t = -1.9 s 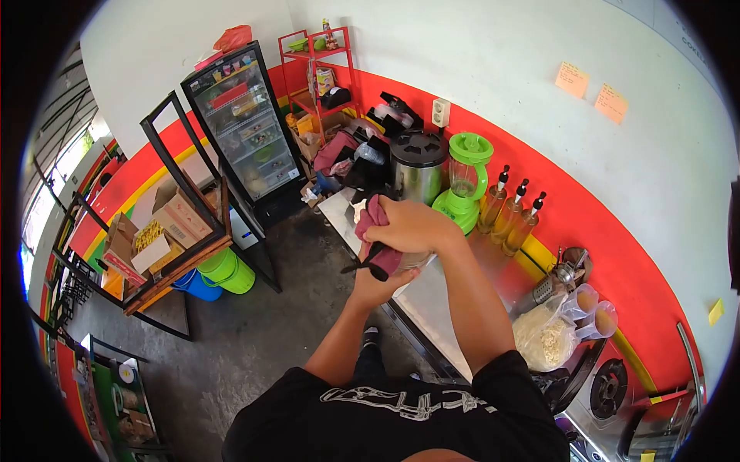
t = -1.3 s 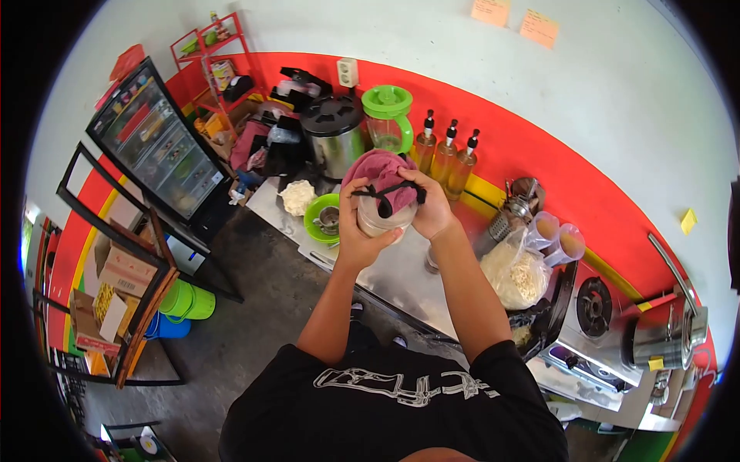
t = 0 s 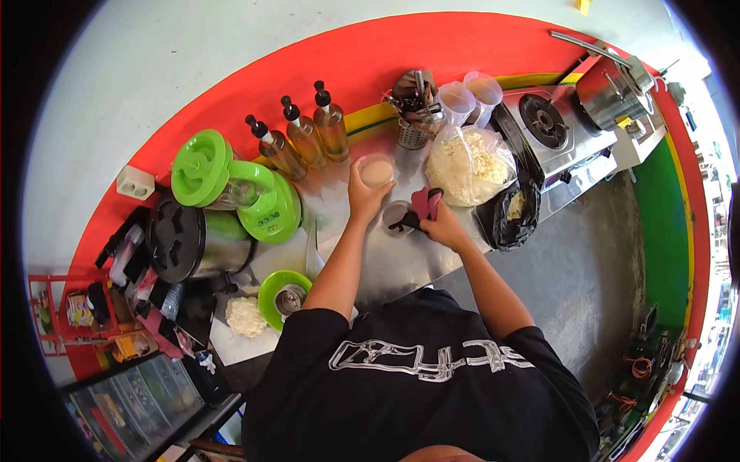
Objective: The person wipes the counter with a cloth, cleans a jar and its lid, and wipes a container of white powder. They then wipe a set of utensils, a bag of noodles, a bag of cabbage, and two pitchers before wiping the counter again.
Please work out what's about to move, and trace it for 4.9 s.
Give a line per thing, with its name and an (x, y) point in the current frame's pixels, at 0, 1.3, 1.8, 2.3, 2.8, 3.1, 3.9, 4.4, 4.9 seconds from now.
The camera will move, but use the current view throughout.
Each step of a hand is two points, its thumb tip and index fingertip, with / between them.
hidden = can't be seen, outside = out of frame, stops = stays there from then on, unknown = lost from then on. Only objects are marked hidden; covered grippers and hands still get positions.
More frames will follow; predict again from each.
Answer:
pink and black cloth: (421, 209) (417, 199) (400, 167) (389, 156) (414, 165) (418, 182) (435, 192) (438, 192) (395, 204)
jar of white powder: (376, 173) (374, 144) stops
jar of brown powder: (397, 216) (383, 171) (374, 140) (371, 127) stops
metal holder with utensils: (415, 111) (415, 111) (415, 111) (415, 111) (415, 111) (415, 110) (414, 113) (403, 150) (355, 216)
left hand: (393, 183)/(365, 158) (397, 186)/(373, 148) (391, 152)/(361, 122) (391, 137)/(357, 111) (402, 147)/(379, 129) (424, 141)/(396, 119) (434, 133)/(409, 120) (428, 170)/(397, 158) (372, 243)/(371, 226)
right hand: (421, 223)/(424, 204) (420, 196)/(419, 189) (391, 177)/(406, 155) (374, 152)/(388, 147) (400, 178)/(411, 160) (417, 195)/(425, 174) (440, 202)/(445, 179) (437, 185)/(435, 177) (391, 185)/(376, 191)

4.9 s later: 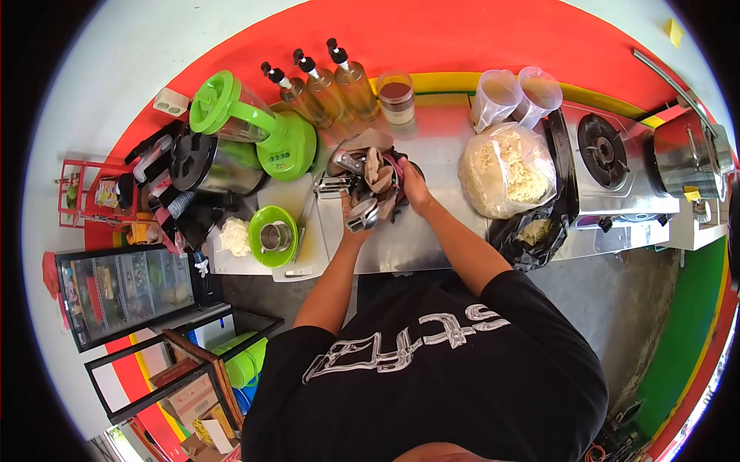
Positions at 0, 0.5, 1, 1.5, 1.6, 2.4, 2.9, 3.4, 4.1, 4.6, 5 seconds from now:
pink and black cloth: (401, 179) (383, 170) (397, 171) (408, 162) (401, 171) (403, 161) (395, 144) (405, 167) (442, 98) (413, 166) (424, 128)
metal holder with utensils: (364, 179) (351, 175) (356, 173) (367, 167) (363, 164) (366, 160) (367, 154) (368, 156) (337, 164) (336, 166) (335, 173)
left hand: (374, 210)/(376, 194) (364, 204)/(362, 191) (380, 195)/(367, 180) (375, 195)/(348, 163) (377, 194)/(348, 162) (386, 190)/(348, 159) (381, 188)/(337, 149) (382, 184)/(344, 156) (362, 188)/(331, 163) (359, 189)/(324, 166) (356, 200)/(333, 174)
right hand: (402, 159)/(387, 160) (382, 149)/(370, 150) (401, 169)/(381, 169) (402, 161)/(386, 163) (407, 164)/(387, 164) (410, 161)/(389, 158) (400, 143)/(386, 146) (398, 175)/(393, 171) (423, 110)/(435, 95) (416, 188)/(411, 175) (421, 149)/(426, 130)

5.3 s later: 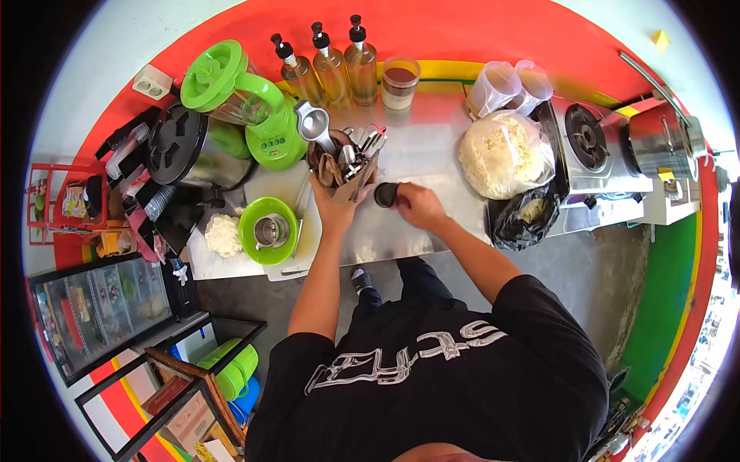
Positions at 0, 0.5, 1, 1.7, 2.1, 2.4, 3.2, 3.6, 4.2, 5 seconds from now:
pink and black cloth: (388, 195) (393, 180) (447, 229) (407, 233) (402, 225) (411, 161) (427, 148) (442, 162) (420, 170) (345, 252)
metal holder with utensils: (343, 159) (344, 175) (362, 210) (373, 210) (394, 192) (397, 194) (420, 160) (431, 121) (409, 128) (292, 264)
left hand: (369, 187)/(324, 163) (367, 201)/(328, 173) (382, 229)/(352, 191) (397, 228)/(363, 188) (403, 221)/(374, 186) (363, 195)/(382, 180) (423, 191)/(393, 158) (438, 159)/(401, 121) (421, 169)/(376, 129) (328, 265)/(273, 251)
right hand: (403, 204)/(398, 199) (398, 200)/(397, 187) (453, 238)/(455, 224) (418, 238)/(410, 223) (422, 187)/(421, 176) (416, 157)/(402, 151) (427, 157)/(421, 144) (448, 141)/(438, 135) (426, 139)/(413, 142) (356, 257)/(348, 249)

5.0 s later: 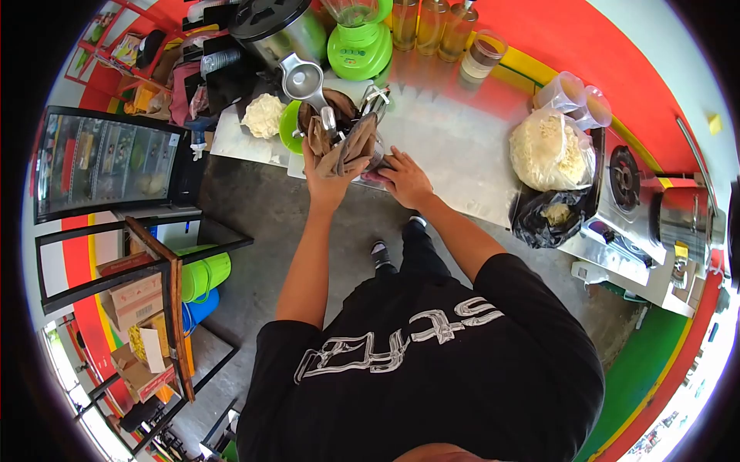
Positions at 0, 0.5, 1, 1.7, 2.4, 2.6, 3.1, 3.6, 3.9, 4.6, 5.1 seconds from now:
pink and black cloth: (377, 173) (502, 179) (505, 160) (508, 144) (508, 144) (539, 151) (578, 168) (581, 149) (514, 138) (539, 166) (532, 120)
metal holder with utensils: (340, 133) (360, 141) (476, 104) (531, 70) stops
clear bag of noodles: (552, 150) (552, 150) (552, 150) (552, 150) (552, 150) (552, 150) (548, 151) (529, 134) (457, 112) (424, 112) (426, 115)
left hand: (365, 164)/(316, 132) (379, 175)/(340, 135) (486, 142)/(463, 96) (542, 97)/(525, 60) (535, 99)/(511, 64) (536, 118)/(520, 100) (552, 117)/(559, 113) (528, 84)/(524, 90) (452, 62)/(459, 69) (481, 128)/(485, 102) (478, 144)/(487, 137)
right hand: (385, 182)/(380, 172) (490, 191)/(497, 177) (501, 166)/(508, 150) (504, 158)/(518, 140) (508, 160)/(516, 141) (541, 161)/(547, 156) (585, 160)/(588, 158) (592, 128)/(591, 136) (521, 114)/(522, 119) (544, 157)/(555, 153) (528, 131)/(534, 118)

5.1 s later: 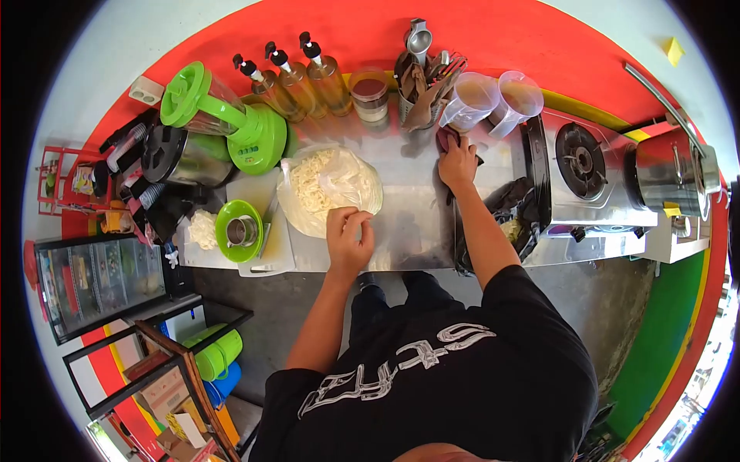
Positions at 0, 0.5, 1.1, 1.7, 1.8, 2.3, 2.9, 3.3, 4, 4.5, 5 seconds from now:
pink and black cloth: (447, 142) (455, 147) (426, 204) (404, 264) (419, 263) (521, 249) (522, 233) (506, 223) (504, 258) (504, 185) (494, 175)
black bag of cabbage: (506, 229) (506, 229) (506, 229) (506, 229) (506, 229) (500, 244) (483, 235) (415, 229) (391, 233) stops
left hand: (366, 221)/(369, 214) (399, 224)/(403, 210) (402, 203)/(408, 196) (373, 267)/(378, 262) (380, 268)/(385, 263) (464, 248)/(475, 230) (454, 222)/(461, 208) (382, 227)/(383, 211) (433, 261)/(439, 254) (447, 177)/(449, 153) (467, 125)/(444, 114)
right hand: (447, 157)/(450, 139) (446, 158)/(453, 138) (426, 233)/(416, 201) (407, 271)/(403, 265) (424, 269)/(420, 266) (530, 227)/(529, 223) (522, 244)/(538, 209) (528, 214)/(529, 188) (505, 256)/(531, 240) (496, 191)/(515, 173) (496, 190)/(499, 167)

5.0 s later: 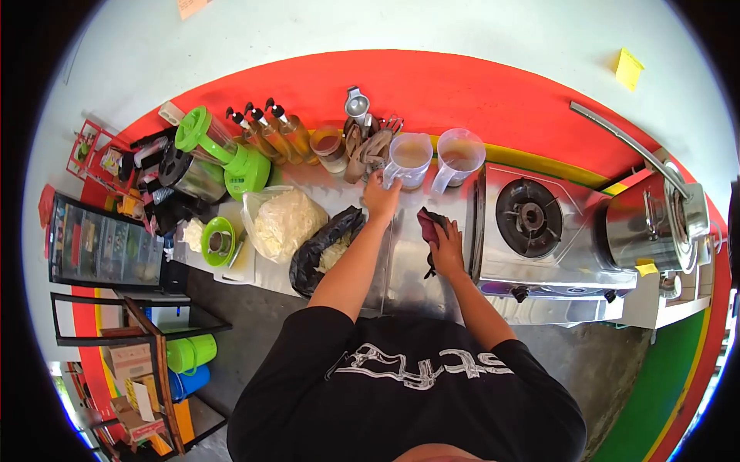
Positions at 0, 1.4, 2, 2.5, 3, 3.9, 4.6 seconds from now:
pink and black cloth: (431, 229) (427, 228) (380, 244) (394, 219) (379, 242) (385, 242) (388, 220)
clear plastic pitcher: (408, 159) (390, 219) (347, 211) (348, 212) (345, 219) (367, 192) (375, 183)
left hand: (401, 180)/(385, 170) (345, 207)/(358, 229) (303, 217)/(321, 239) (304, 219)/(321, 239) (301, 220)/(320, 237) (325, 192)/(345, 206) (344, 198)/(363, 221)
right hand: (432, 243)/(437, 221) (414, 184)/(395, 181) (392, 204)/(371, 200) (375, 171)/(361, 176) (383, 197)/(366, 192) (392, 191)/(363, 200) (417, 188)/(389, 178)

